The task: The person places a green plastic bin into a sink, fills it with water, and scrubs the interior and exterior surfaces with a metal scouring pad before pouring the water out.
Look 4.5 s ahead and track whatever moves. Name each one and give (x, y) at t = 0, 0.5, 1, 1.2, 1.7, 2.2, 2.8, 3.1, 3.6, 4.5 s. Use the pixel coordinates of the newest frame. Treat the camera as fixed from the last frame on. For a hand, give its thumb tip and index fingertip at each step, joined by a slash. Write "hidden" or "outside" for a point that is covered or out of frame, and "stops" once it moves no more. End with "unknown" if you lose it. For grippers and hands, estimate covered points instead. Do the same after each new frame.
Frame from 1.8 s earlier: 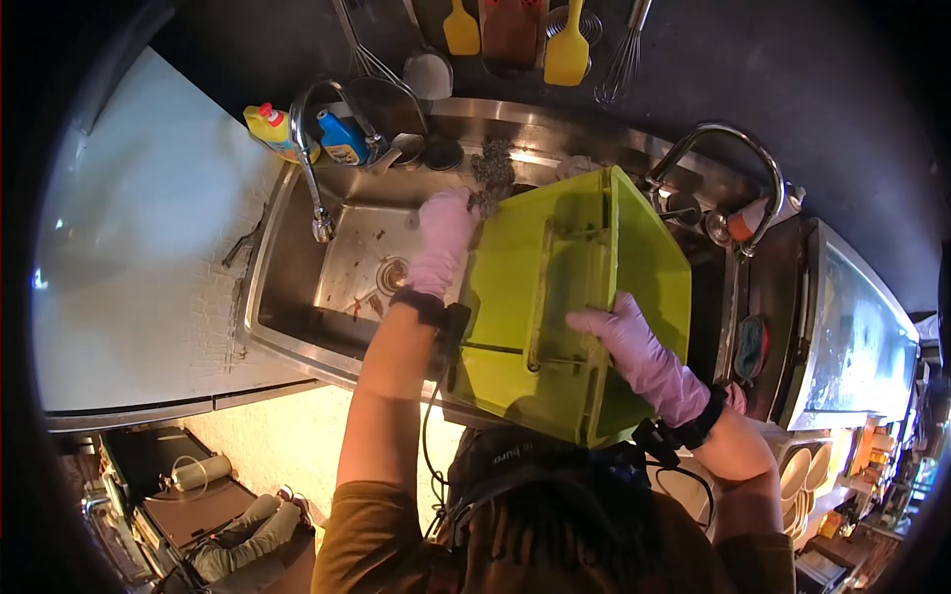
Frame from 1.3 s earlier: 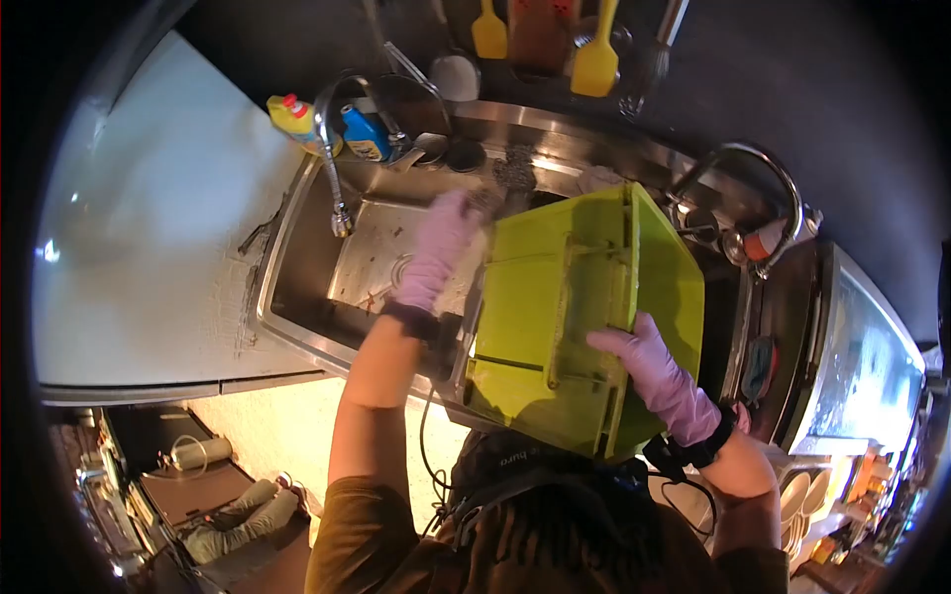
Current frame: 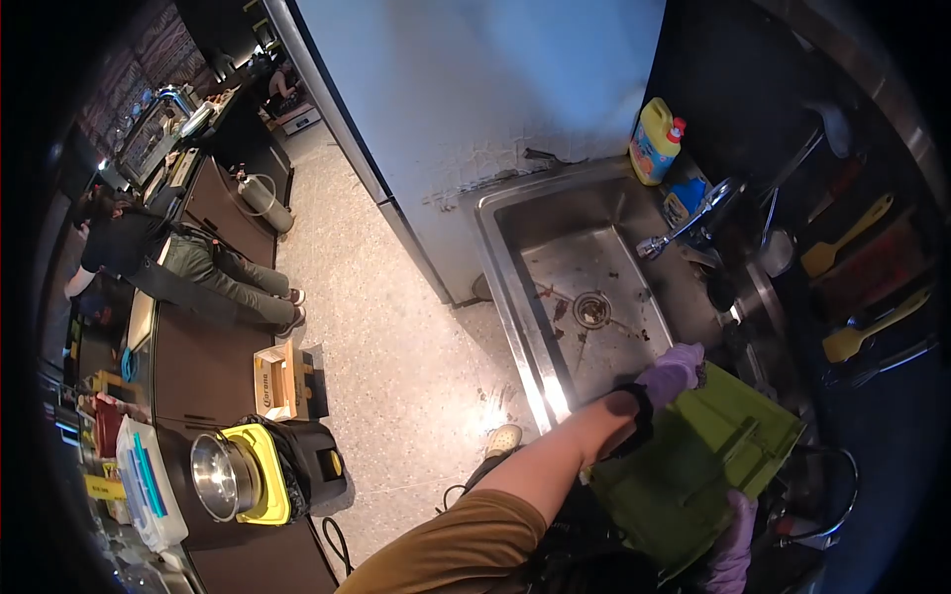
green plastic bin: (695, 463) (707, 462) (710, 466) (715, 466) (726, 472) (725, 467) (724, 470) (728, 469) (726, 470) (701, 472)
metal scouring pad: (698, 371) (704, 368) (710, 366) (713, 361) (707, 367) (696, 342) (693, 365) (704, 369) (692, 370) hidden
left hand: (694, 381)/(698, 357) (705, 361)/(709, 356) (710, 366)/(713, 357) (711, 362)/(714, 355) (707, 370)/(711, 361) (698, 349)/(704, 329) (691, 376)/(694, 359) (700, 376)/(709, 361) (689, 383)/(695, 368) (708, 376)/(717, 357)

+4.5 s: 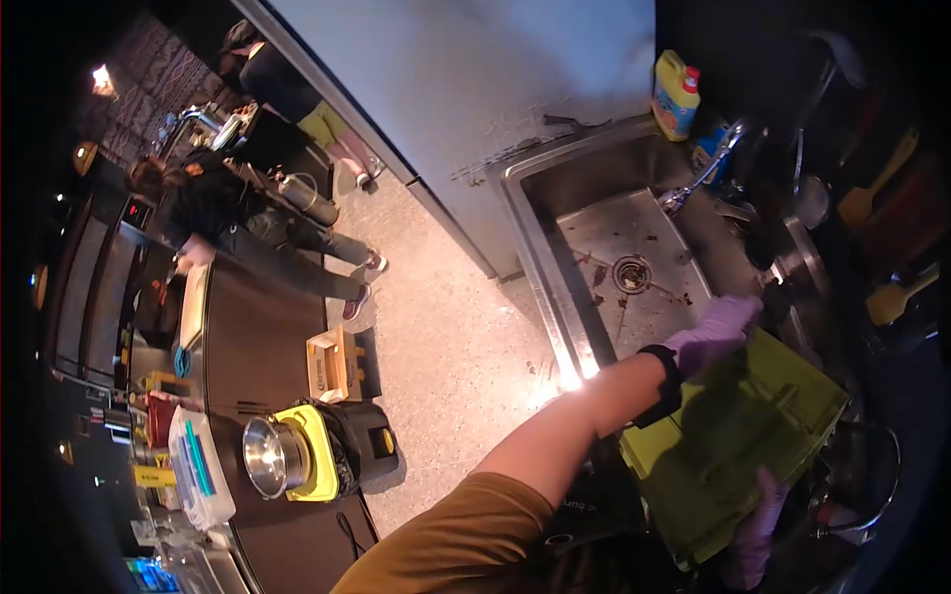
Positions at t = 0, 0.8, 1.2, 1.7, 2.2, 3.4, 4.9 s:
green plastic bin: (731, 443) (734, 442) (738, 448) (736, 452) (754, 463) (746, 454) (771, 461)
metal scouring pad: hidden hidden hidden (825, 396) (785, 382) (752, 345) (745, 326)
left hand: (742, 336)/(752, 315) (745, 350)/(739, 343) (763, 358)/(765, 344) (817, 399)/(819, 384) (787, 389)/(793, 384) (752, 352)/(767, 345) (736, 330)/(743, 331)

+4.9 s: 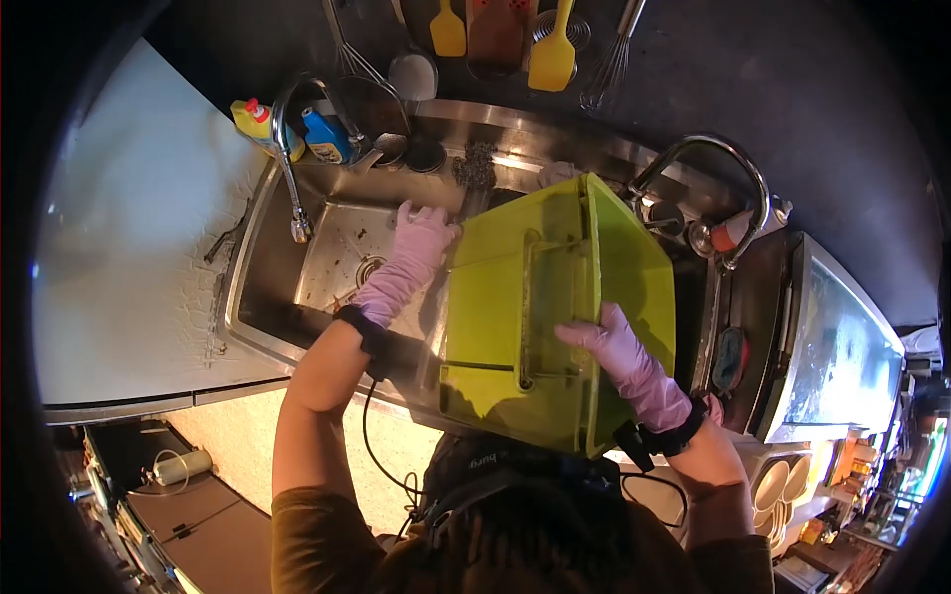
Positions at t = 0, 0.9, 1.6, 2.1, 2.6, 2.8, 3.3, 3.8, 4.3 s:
green plastic bin: (556, 312) (565, 318) (567, 326) (569, 329) (578, 327) (575, 326) (578, 332) (589, 322) (575, 319)
metal scouring pad: (449, 230) (444, 259) (517, 240) (492, 246) (519, 299) (528, 252) (525, 240) (510, 300) (478, 328)
left hand: (443, 243)/(452, 235) (443, 260)/(452, 249) (521, 251)/(546, 230) (487, 256)/(504, 229) (490, 315)/(521, 292) (500, 266)/(531, 243) (495, 255)/(531, 233) (504, 313)/(518, 289) (470, 348)/(485, 322)
right hand: (556, 330)/(557, 303) (556, 327)/(553, 306) (568, 334)/(565, 311) (560, 330)/(557, 310) (550, 325)/(547, 308) (548, 324)/(544, 315) (547, 321)/(542, 310) (538, 307)/(539, 298) (544, 294)/(547, 299)

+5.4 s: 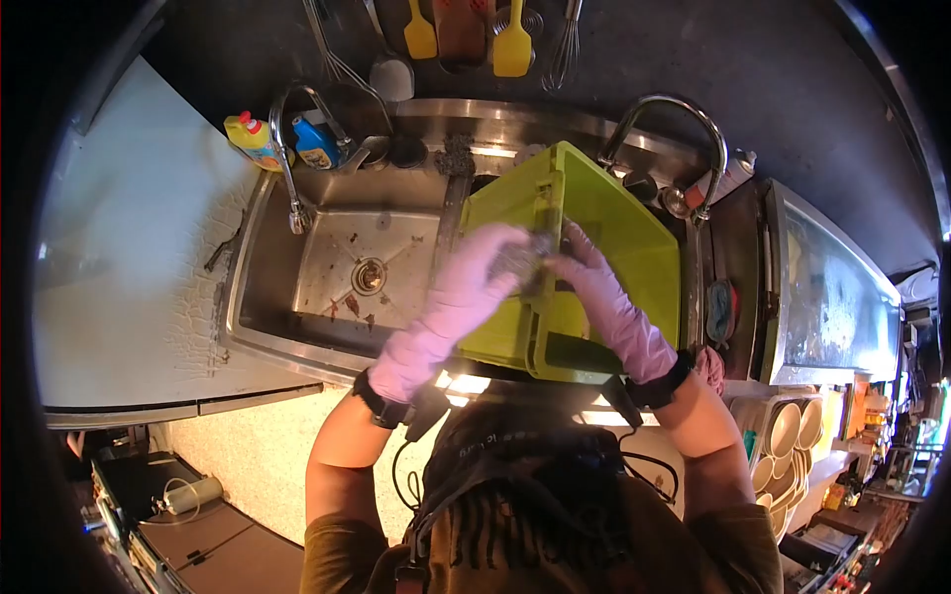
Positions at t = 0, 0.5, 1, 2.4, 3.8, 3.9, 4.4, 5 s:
green plastic bin: (569, 267) (557, 265) (537, 274) (489, 292) (503, 317) (506, 316) (511, 312) (516, 287)
metal scouring pad: (519, 260) (516, 204) (448, 303) (373, 346) (428, 323) (434, 324) (455, 318) (432, 317)
left hand: (506, 265)/(517, 232) (501, 216)/(512, 193) (450, 320)/(454, 299) (380, 361)/(365, 335) (438, 326)/(414, 321) (443, 327)/(420, 323) (463, 321)/(445, 314) (442, 317)/(421, 311)
right hand: (547, 256)/(557, 225) (541, 281)/(551, 242) (527, 279)/(526, 257) (571, 237)/(556, 229) (537, 301)/(518, 291) (534, 300)/(515, 289) (539, 289)/(525, 280) (579, 309)/(558, 297)

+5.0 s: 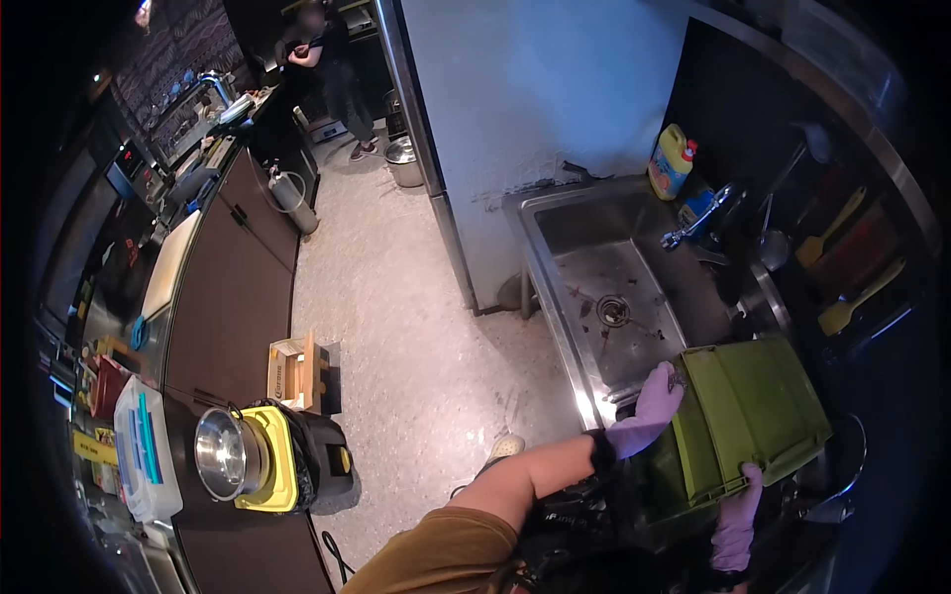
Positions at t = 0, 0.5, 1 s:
metal scouring pad: (675, 382) (687, 387) (707, 382)
left hand: (679, 388)/(674, 371) (688, 394)/(685, 376) (704, 392)/(704, 371)
right hand: (750, 466)/(744, 450) (734, 489)/(732, 469) (737, 491)/(737, 471)

